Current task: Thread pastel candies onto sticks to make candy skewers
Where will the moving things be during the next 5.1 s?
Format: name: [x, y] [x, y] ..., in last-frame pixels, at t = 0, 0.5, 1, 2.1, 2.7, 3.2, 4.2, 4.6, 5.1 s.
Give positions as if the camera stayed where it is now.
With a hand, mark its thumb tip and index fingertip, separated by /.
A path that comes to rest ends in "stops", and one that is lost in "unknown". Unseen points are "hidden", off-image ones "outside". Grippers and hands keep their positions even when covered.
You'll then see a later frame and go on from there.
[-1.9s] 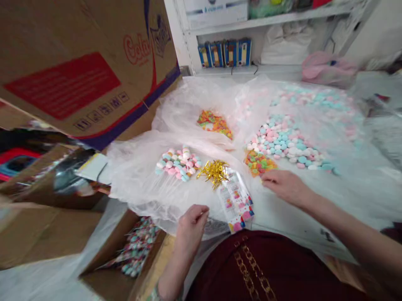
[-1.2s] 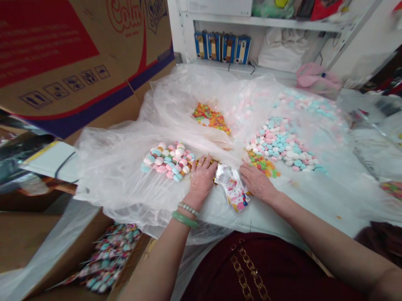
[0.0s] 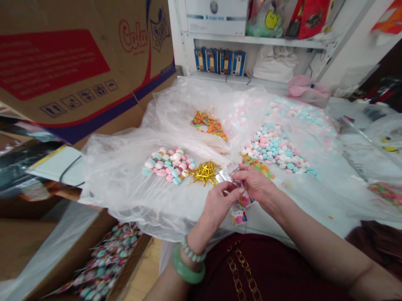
clear printed candy wrapper: [231, 186] [201, 196] [175, 211] [140, 201] [152, 205] [158, 202] [162, 196] [162, 200] [168, 201]
left hand: [240, 188]/[236, 192] [208, 196]/[212, 194] [170, 201]/[173, 206] [131, 206]/[130, 204] [147, 201]/[147, 200] [155, 198]/[158, 194] [174, 195]/[180, 193] [158, 193]/[173, 191] [160, 193]/[170, 189]
right hand: [230, 178]/[232, 173] [210, 197]/[214, 203] [180, 204]/[183, 211] [204, 208]/[204, 216] [210, 206]/[208, 213] [204, 214]/[204, 219] [202, 212]/[205, 220] [199, 219]/[201, 224] [197, 216]/[200, 220]

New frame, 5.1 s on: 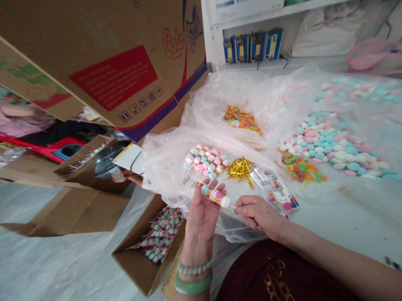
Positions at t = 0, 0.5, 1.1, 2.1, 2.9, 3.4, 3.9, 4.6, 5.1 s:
clear printed candy wrapper: [208, 192] [215, 187] [213, 197] [214, 189] [215, 185] [201, 194] [216, 207] [211, 195] [223, 168]
candy skewer with white end marshmallow: [215, 196] [219, 188] [217, 198] [210, 186] [213, 184] [201, 194] [217, 208] [211, 196] [223, 171]
left hand: [201, 184]/[209, 181] [214, 185]/[223, 184] [202, 187]/[215, 190] [220, 188]/[228, 186] [239, 197]/[237, 187] [212, 194]/[229, 191] [229, 225]/[235, 205] [212, 210]/[215, 219] [227, 189]/[230, 195]
right hand: [236, 210]/[239, 215] [238, 203]/[239, 211] [240, 205]/[242, 212] [234, 202]/[234, 208] [242, 201]/[234, 203] [227, 211]/[211, 210] [234, 211]/[220, 203] [245, 183]/[245, 183] [257, 182]/[253, 184]

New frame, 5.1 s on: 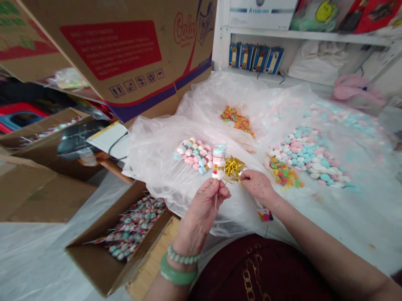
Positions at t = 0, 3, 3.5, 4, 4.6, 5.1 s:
clear printed candy wrapper: [219, 161] [203, 209] hidden hidden hidden hidden
candy skewer with white end marshmallow: [218, 165] [201, 215] [141, 281] hidden hidden hidden
left hand: [220, 182]/[221, 189] [199, 237]/[208, 228] unknown
right hand: [245, 182]/[241, 184] [207, 217]/[216, 218] [206, 253]/[214, 264] [264, 185]/[268, 185] [256, 190]/[253, 192] [239, 178]/[235, 181]

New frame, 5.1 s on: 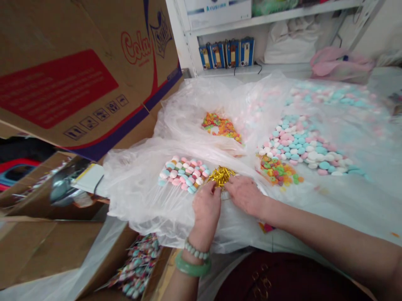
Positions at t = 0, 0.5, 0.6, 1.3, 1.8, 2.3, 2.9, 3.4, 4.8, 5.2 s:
clear printed candy wrapper: hidden hidden hidden [261, 195] [257, 196] [253, 209] [188, 225] [158, 228] [157, 221] [165, 220]
left hand: [218, 188]/[219, 188] [229, 193]/[231, 194] [236, 201]/[238, 202] [239, 189]/[243, 183] [236, 189]/[238, 183] [248, 204]/[254, 201] [177, 215]/[182, 214] [151, 225]/[148, 224] [151, 213]/[152, 216] [157, 214]/[159, 215]
right hand: [231, 191]/[229, 193] [254, 180]/[256, 183] [260, 188]/[263, 187] [276, 191]/[275, 194] [280, 196]/[279, 199] [249, 198]/[251, 199] [191, 214]/[192, 215] [185, 197]/[184, 198] [227, 231]/[229, 238] [226, 236]/[231, 244]

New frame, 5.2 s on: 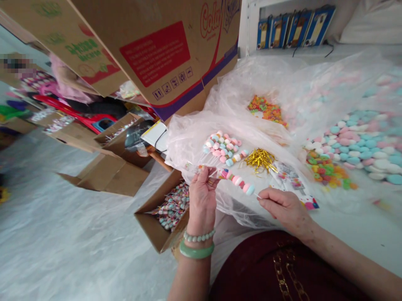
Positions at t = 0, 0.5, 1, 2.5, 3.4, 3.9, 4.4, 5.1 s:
clear printed candy wrapper: [210, 173] [218, 174] [225, 176] [236, 174] [231, 172] [236, 173] [243, 173] [237, 168]
candy skewer with blue end marshmallow: [238, 181] [237, 183] [236, 185] [233, 171] [230, 171] [235, 172] [243, 174] [237, 169]
left hand: [205, 166]/[207, 168] [216, 169]/[216, 170] [222, 169]/[224, 169] [245, 175]/[246, 176] [250, 178]/[251, 178] unknown
right hand: [260, 201]/[263, 209] [261, 200]/[262, 208] [259, 203]/[260, 211] [252, 190]/[257, 200] [256, 189]/[248, 192] unknown

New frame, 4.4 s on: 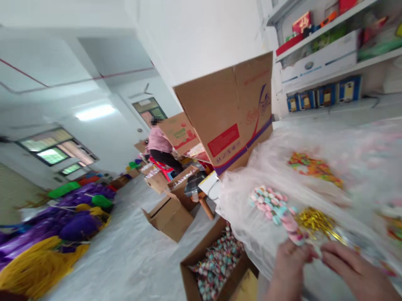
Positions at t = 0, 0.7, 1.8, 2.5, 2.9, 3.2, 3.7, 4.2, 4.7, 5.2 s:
clear printed candy wrapper: [292, 227] [286, 221] [262, 215] [271, 218] [273, 219] [281, 222] [282, 224] [242, 233] [256, 234] [249, 234]
candy skewer with blue end marshmallow: [292, 228] [286, 223] [263, 217] [271, 220] [273, 221] [281, 224] [282, 225] [242, 235] [256, 235] [249, 236]
gold twist tie: hidden hidden hidden hidden hidden hidden [321, 224] [297, 258] [269, 253] hidden
left hand: [313, 252]/[312, 252] [289, 242]/[290, 251] [269, 230]/[271, 238] [278, 233]/[279, 240] [279, 235]/[282, 243] [286, 237]/[288, 245] [286, 235]/[288, 242] [250, 249]/[250, 253] [264, 251]/[263, 251] [252, 252]/[252, 256]

